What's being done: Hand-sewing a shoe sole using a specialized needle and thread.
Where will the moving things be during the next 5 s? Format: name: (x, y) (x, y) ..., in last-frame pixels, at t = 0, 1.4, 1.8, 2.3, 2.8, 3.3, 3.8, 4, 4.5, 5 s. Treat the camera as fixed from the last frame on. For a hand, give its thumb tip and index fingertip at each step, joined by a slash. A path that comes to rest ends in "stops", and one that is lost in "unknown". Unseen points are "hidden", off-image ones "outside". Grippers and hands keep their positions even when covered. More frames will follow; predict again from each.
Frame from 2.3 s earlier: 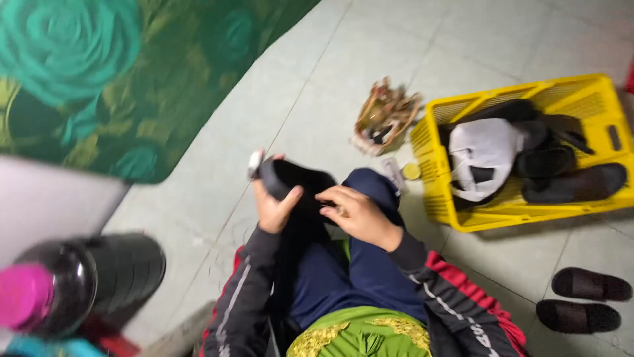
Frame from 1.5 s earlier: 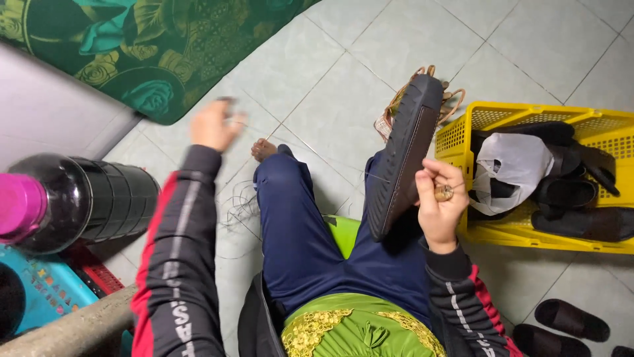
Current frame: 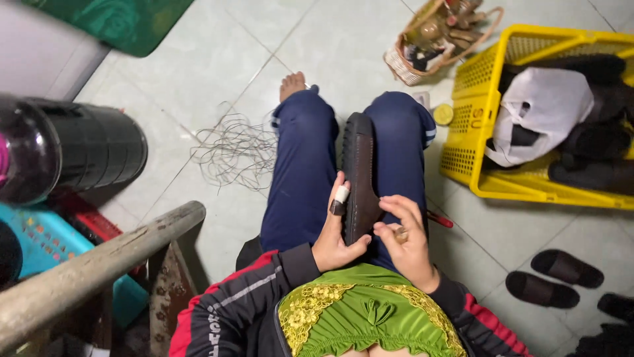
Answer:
wooden-handled sewing awl: (399, 234) (391, 242) (393, 233) (395, 222) (397, 210) (391, 210) (397, 217) (385, 213) (380, 220) (386, 215)
left hand: (370, 236)/(347, 183) (330, 218)/(318, 172) (366, 232)/(346, 168) (367, 240)/(362, 174) (366, 239)/(357, 169) (361, 237)/(356, 169) (359, 229)/(356, 173) (361, 230)/(358, 174) (346, 236)/(337, 230) (353, 219)/(351, 198)
right hand: (380, 223)/(383, 202) (376, 231)/(373, 227) (382, 231)/(370, 221) (387, 223)/(370, 200) (390, 218)/(370, 200) (392, 218)/(369, 201) (409, 216)/(372, 203) (387, 220)/(363, 205) (374, 226)/(369, 204) (381, 222)/(374, 203)

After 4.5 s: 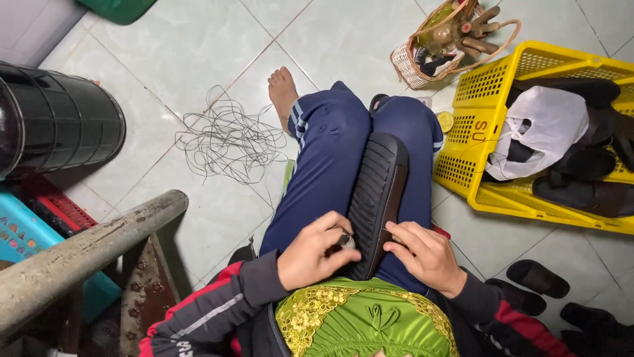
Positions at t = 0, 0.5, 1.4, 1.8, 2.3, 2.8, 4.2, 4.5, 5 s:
black slide sandal with brown strap: (376, 205) (381, 205) (390, 204) (386, 206) (385, 207) (379, 207) (381, 217) (374, 212) (379, 213)
wooden-handled sewing awl: (394, 239) (401, 235) (410, 242) (532, 256) (424, 258) (418, 243) hidden hidden hidden
thin black sewing thread: hidden (365, 227) (394, 238) (412, 233) (389, 240) (376, 182) hidden hidden hidden
left hand: (361, 256)/(350, 249) (365, 236)/(365, 213) (399, 260)/(375, 258) (381, 256)/(366, 251) (365, 248)/(368, 257) (367, 117)/(387, 130) (378, 268)/(382, 202) (370, 253)/(355, 212) (383, 255)/(379, 190)
right hand: (386, 244)/(384, 222) (395, 241)/(391, 222) (412, 247)/(414, 243) (554, 241)/(545, 231) (406, 257)/(408, 234) (399, 241)/(393, 235) (386, 247)/(383, 230) (380, 242)/(383, 225) (395, 250)/(387, 229)

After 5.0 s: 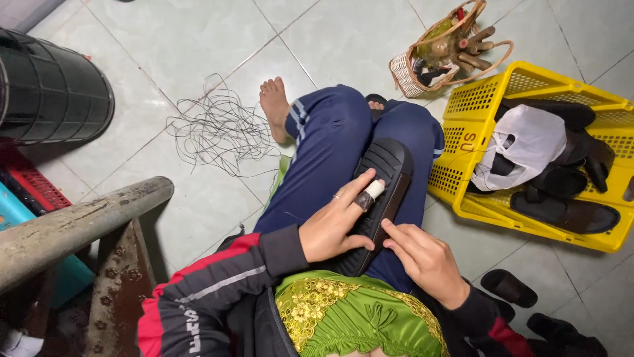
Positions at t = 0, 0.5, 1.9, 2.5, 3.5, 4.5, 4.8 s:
wooden-handled sewing awl: hidden (392, 227) (411, 238) (406, 230) (412, 257) (413, 230) (414, 232)
left hand: (377, 248)/(379, 183) (372, 237)/(374, 176) (368, 247)/(361, 236) (396, 248)/(375, 247) (367, 218)/(372, 228) (379, 233)/(385, 165) (379, 232)/(388, 169)
right hand: (388, 244)/(383, 222) (384, 231)/(375, 216) (411, 247)/(412, 235) (408, 235)/(403, 227) (396, 256)/(392, 238) (407, 234)/(389, 213) (412, 233)/(389, 211)

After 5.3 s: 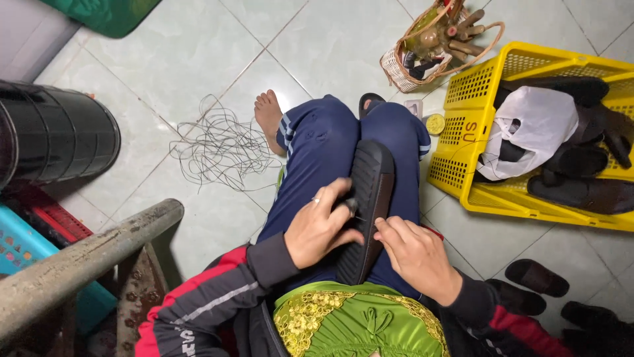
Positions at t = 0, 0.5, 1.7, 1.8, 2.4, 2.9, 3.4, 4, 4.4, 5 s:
wooden-handled sewing awl: hidden hidden (392, 240) (400, 241) (393, 235) (517, 256) (414, 258) (414, 226) (406, 229) (411, 231)
thin black sewing thread: hidden hidden (375, 239) (380, 239) (376, 232) (401, 231) (375, 228) hidden hidden hidden
left hand: (366, 238)/(344, 212) (359, 233)/(357, 211) (368, 255)/(361, 253) (367, 258)/(362, 252) (378, 244)/(344, 227) (373, 246)/(344, 231) (338, 208)/(355, 224) (324, 130)/(307, 138) (369, 240)/(370, 179) (360, 231)/(341, 211)
right hand: (378, 235)/(378, 221) (374, 238)/(377, 222) (401, 244)/(395, 243) (405, 247)/(399, 243) (399, 240)/(397, 231) (530, 255)/(517, 238) (400, 252)/(389, 242) (405, 240)/(394, 219) (400, 236)/(381, 215) (379, 228)/(375, 216)

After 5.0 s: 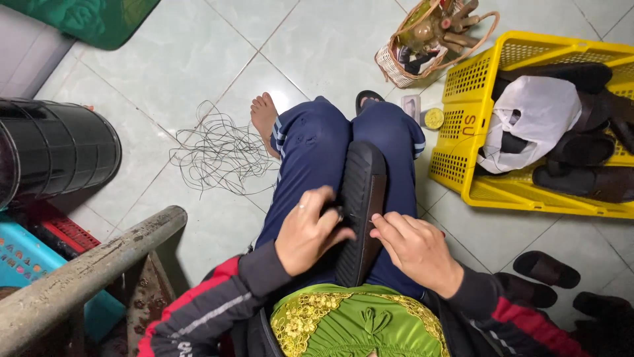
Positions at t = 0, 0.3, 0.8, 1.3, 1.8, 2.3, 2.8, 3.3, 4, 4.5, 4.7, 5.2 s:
wooden-handled sewing awl: (407, 233) (410, 233) (414, 235) (421, 243) (521, 231) (413, 247) (400, 225) (403, 226) (407, 226) (409, 227) (430, 224) (399, 227)
thin black sewing thread: hidden hidden hidden (389, 233) (409, 218) (378, 228) hidden hidden hidden (354, 214) (379, 217) (382, 224)
left hand: (356, 235)/(337, 216) (340, 229)/(349, 227) (359, 222)/(355, 206) (365, 250)/(358, 243) (362, 253)/(349, 245) (349, 201)/(363, 217) (302, 130)/(289, 131) (364, 232)/(366, 179) (341, 244)/(355, 237) (348, 216)/(348, 195) (349, 225)/(352, 201) (379, 244)/(368, 240)
right hand: (375, 231)/(371, 219) (373, 229)/(367, 214) (411, 236)/(381, 219) (409, 245)/(403, 230) (542, 218)/(529, 187) (396, 245)/(386, 236) (397, 229)/(380, 212) (401, 229)/(376, 213) (376, 232)/(375, 211) (407, 230)/(379, 212) (435, 238)/(405, 217) (403, 234)/(396, 224)

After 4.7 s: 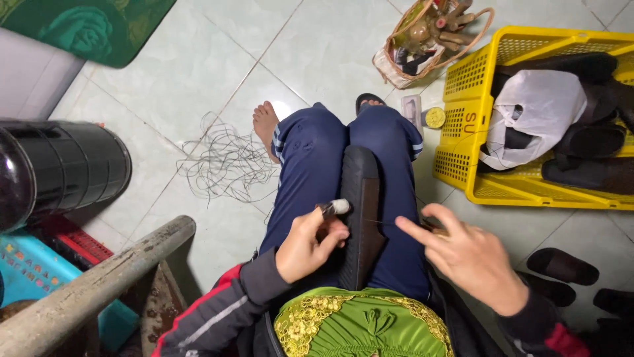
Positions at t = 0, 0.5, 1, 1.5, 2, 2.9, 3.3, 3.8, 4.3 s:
wooden-handled sewing awl: (426, 226) (394, 230) (514, 223) (389, 230) (383, 229) (407, 244) (399, 228) (400, 223) (404, 225)
thin black sewing thread: (374, 221) (376, 228) (386, 233) (365, 232) (369, 230) (370, 229) (353, 184) hidden hidden
left hand: (344, 230)/(346, 205) (374, 247)/(363, 244) (358, 247)/(348, 240) (358, 247)/(337, 240) (369, 238)/(349, 205) (326, 206)/(351, 209) (332, 119)/(355, 141) (360, 230)/(358, 177) (363, 235)/(358, 176)
right hand: (432, 240)/(400, 220) (398, 237)/(391, 227) (540, 207)/(526, 179) (393, 238)/(386, 217) (393, 233)/(384, 227) (389, 245)/(381, 235) (377, 226)/(371, 222) (395, 230)/(373, 212) (404, 231)/(374, 213)

